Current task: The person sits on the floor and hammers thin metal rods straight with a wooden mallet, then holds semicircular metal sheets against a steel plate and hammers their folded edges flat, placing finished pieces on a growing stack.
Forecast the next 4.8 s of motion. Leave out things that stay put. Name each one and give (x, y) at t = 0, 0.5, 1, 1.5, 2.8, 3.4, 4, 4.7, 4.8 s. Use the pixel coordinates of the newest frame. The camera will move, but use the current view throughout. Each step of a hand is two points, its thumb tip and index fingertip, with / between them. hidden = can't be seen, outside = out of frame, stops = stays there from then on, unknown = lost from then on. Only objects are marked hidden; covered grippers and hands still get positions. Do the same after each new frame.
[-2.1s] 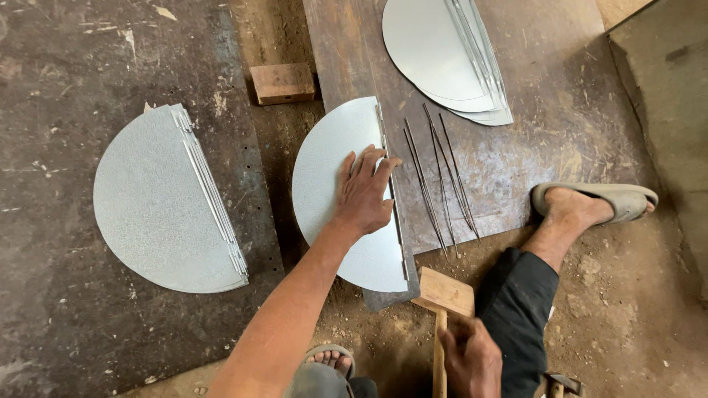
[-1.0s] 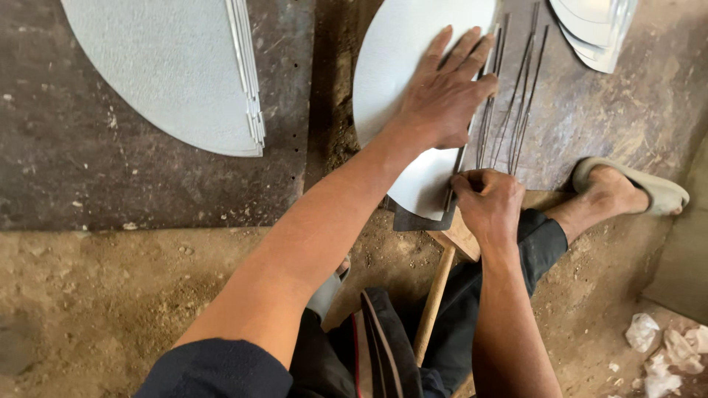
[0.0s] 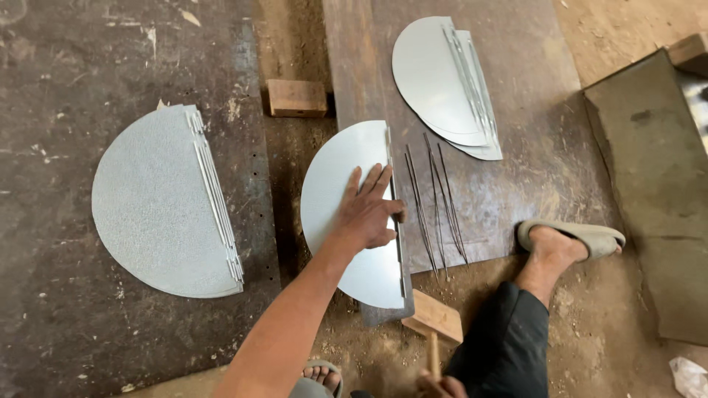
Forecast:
wooden mallet: (433, 332) (451, 322) (458, 316) (438, 309) (467, 270) (420, 141) (409, 134) stops
semicircular metal sheet: (352, 213) (346, 190) (357, 202) (358, 199) (344, 223) stops
thin metal rod: (396, 221) (394, 208) (405, 210) (406, 206) (387, 228) hidden hidden hidden hidden
left hand: (392, 237)/(402, 216) (391, 219)/(398, 200) (393, 216)/(405, 205) (396, 215)/(407, 207) (384, 228)/(390, 209) (387, 208)/(372, 167) stops
right hand: (421, 352)/(431, 357) (446, 389)/outside (454, 380)/outside (451, 383)/outside (451, 329)/(440, 350) (420, 218)/(413, 243) (408, 207)/(415, 234) (404, 206)/(409, 228) (405, 205)/(409, 226)

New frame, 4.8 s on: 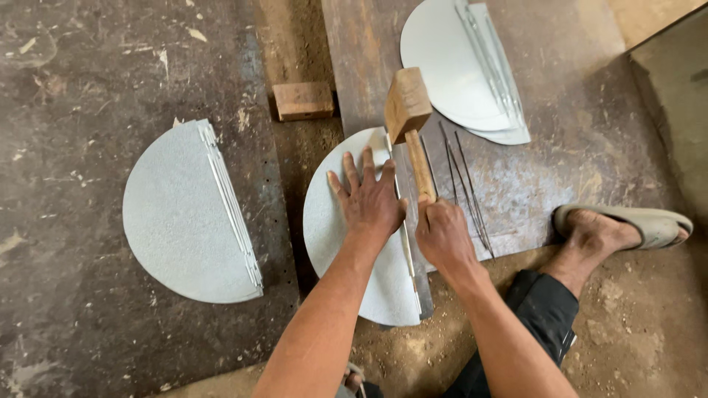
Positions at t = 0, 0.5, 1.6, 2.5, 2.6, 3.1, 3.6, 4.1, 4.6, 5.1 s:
wooden mallet: (412, 128) (416, 136) (409, 135) (413, 189) (420, 197) (424, 247) (427, 283) (417, 243) (418, 203) (413, 181)
semicircular metal sheet: (358, 226) (358, 227) (356, 228) (345, 230) (345, 230) (343, 225) (343, 224) (343, 229) stops
left hand: (403, 202)/(389, 161) (403, 204)/(390, 162) (400, 197)/(381, 160) (322, 241)/(317, 226) (323, 240)/(318, 224) (321, 238)/(315, 219) (321, 240)/(313, 219) (320, 242)/(313, 223) stops
right hand: (421, 201)/(427, 222) (430, 202)/(422, 227) (423, 196)/(428, 216) (422, 268)/(426, 302) (427, 277)/(429, 307) (436, 332)/(439, 358) (446, 369)/(438, 368) (429, 325)/(434, 347) (418, 280)/(424, 308) (413, 258)/(418, 290)

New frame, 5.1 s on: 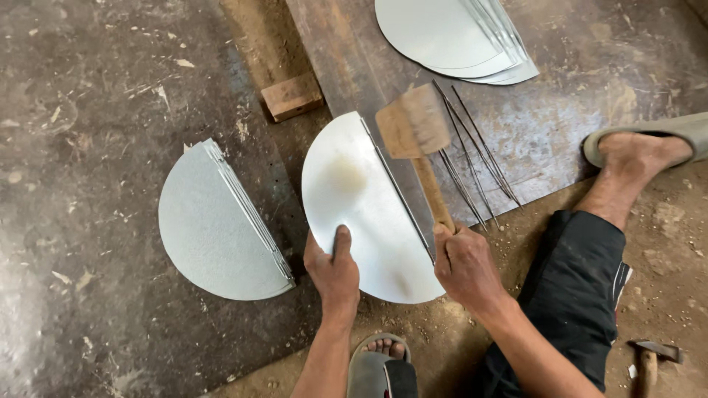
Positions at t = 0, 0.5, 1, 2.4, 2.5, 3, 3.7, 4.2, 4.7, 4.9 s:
wooden mallet: (419, 149) (431, 145) (435, 182) (431, 202) (452, 185) (413, 159) (447, 258) (458, 297) (477, 289) (449, 275)
semicircular metal sheet: (363, 214) (368, 212) (364, 208) (363, 206) (364, 206) (365, 210) (360, 190) (380, 168) stops
left hand: (344, 230)/(331, 214) (343, 232)/(336, 218) (342, 229)/(331, 215) (342, 230)/(331, 213) (342, 230)/(332, 215) (342, 230)/(333, 215) (360, 199)/(319, 157) (375, 172)/(351, 118) stops
right hand: (434, 225)/(446, 255) (452, 219)/(454, 256) (466, 258)/(471, 285) (461, 281)/(470, 295) (464, 270)/(472, 290) (443, 236)/(455, 262) (470, 333)/(477, 349) (468, 361)/(464, 370) (478, 363)/(468, 369) (471, 358)/(465, 369)

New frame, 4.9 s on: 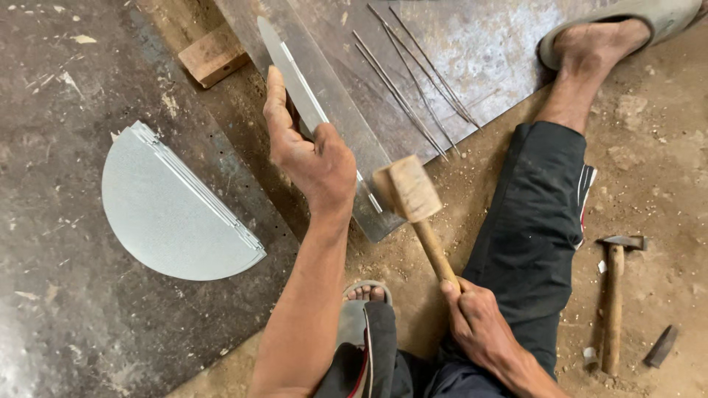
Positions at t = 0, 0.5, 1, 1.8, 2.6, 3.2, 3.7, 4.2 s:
wooden mallet: (418, 216) (405, 202) (434, 200) (378, 152) (340, 139) (331, 116) (340, 94) (314, 63)
semicircular metal sheet: (313, 119) (321, 138) (319, 143) (322, 154) stops
left hand: (314, 128)/(272, 68) (318, 147)/(274, 91) (318, 161)/(274, 101) (322, 176)/(283, 117) stops
right hand: (448, 289)/(445, 300) (434, 270)/(434, 283) (432, 267)/(429, 279) (407, 239)/(412, 255) (382, 215)/(389, 230) (371, 192)/(381, 212) (366, 176)/(376, 194) (349, 149)/(362, 175)

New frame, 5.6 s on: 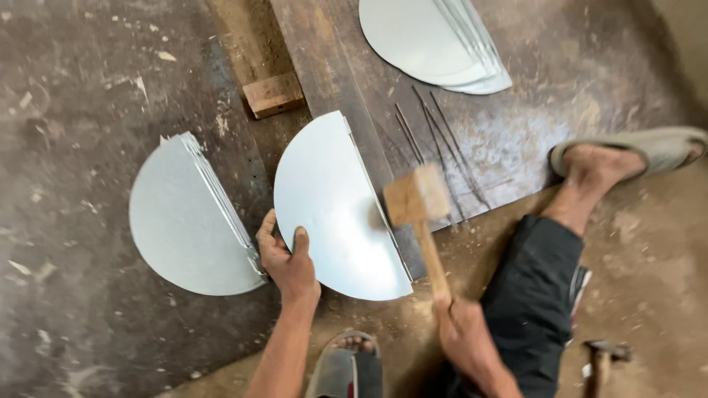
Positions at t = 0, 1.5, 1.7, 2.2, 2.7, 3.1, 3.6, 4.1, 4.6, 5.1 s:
wooden mallet: (420, 219) (419, 253) (431, 244) (440, 187) (400, 143) (385, 135) (384, 156) (428, 206) (448, 235) (433, 262)
semicircular metal sheet: (336, 212) (349, 197) (348, 192) (351, 198) (350, 201) (348, 200) (343, 198) (339, 190) (336, 187) (332, 185)
left hand: (308, 226)/(280, 209) (360, 204)/(331, 152) (381, 221)/(355, 152) (378, 221)/(350, 153) (378, 221)/(350, 153) (376, 223)/(348, 155) (374, 219)/(344, 155) (369, 216)/(338, 149) stops
right hand: (438, 294)/(440, 319) (448, 321)/(460, 348) (464, 313)/(465, 346) (457, 264)/(450, 295) (433, 223)/(439, 250) (423, 214)/(437, 240) (428, 230)/(438, 260) (449, 276)/(455, 293) (463, 308)/(464, 325) (463, 341)/(471, 357)

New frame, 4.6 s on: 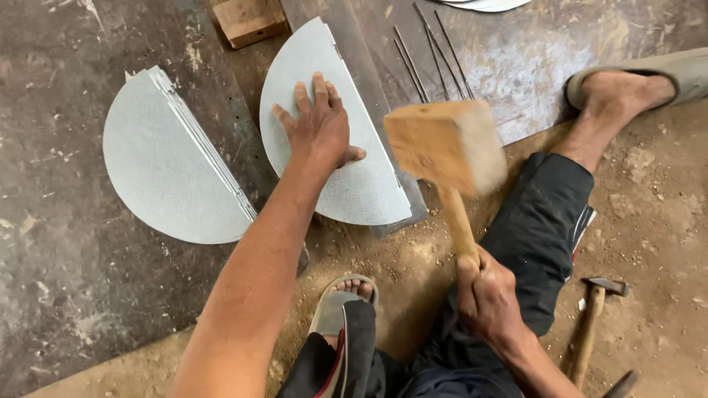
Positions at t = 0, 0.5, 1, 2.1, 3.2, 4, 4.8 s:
wooden mallet: (447, 177) (430, 206) (438, 212) (459, 228) stops
semicircular metal sheet: (329, 130) (325, 129) (314, 137) outside stops
semicircular metal sheet: (170, 164) (170, 164) (170, 164) (170, 164) (179, 175) (337, 138) (341, 140)
thin metal rod: hidden hidden hidden hidden (493, 142) (445, 190) (392, 132)
left hand: (364, 161)/(326, 84) (360, 159)/(324, 82) (302, 163)/(271, 150) (319, 151)/(320, 137) (223, 159)/(224, 168) (384, 143)/(372, 113) (387, 147)/(390, 106)
right hand: (459, 251)/(460, 267) (458, 281)/(466, 296) (450, 285)/(449, 310) (453, 264)/(464, 255) (498, 195)/(503, 199) (454, 248)/(455, 244) (462, 245)/(471, 241)

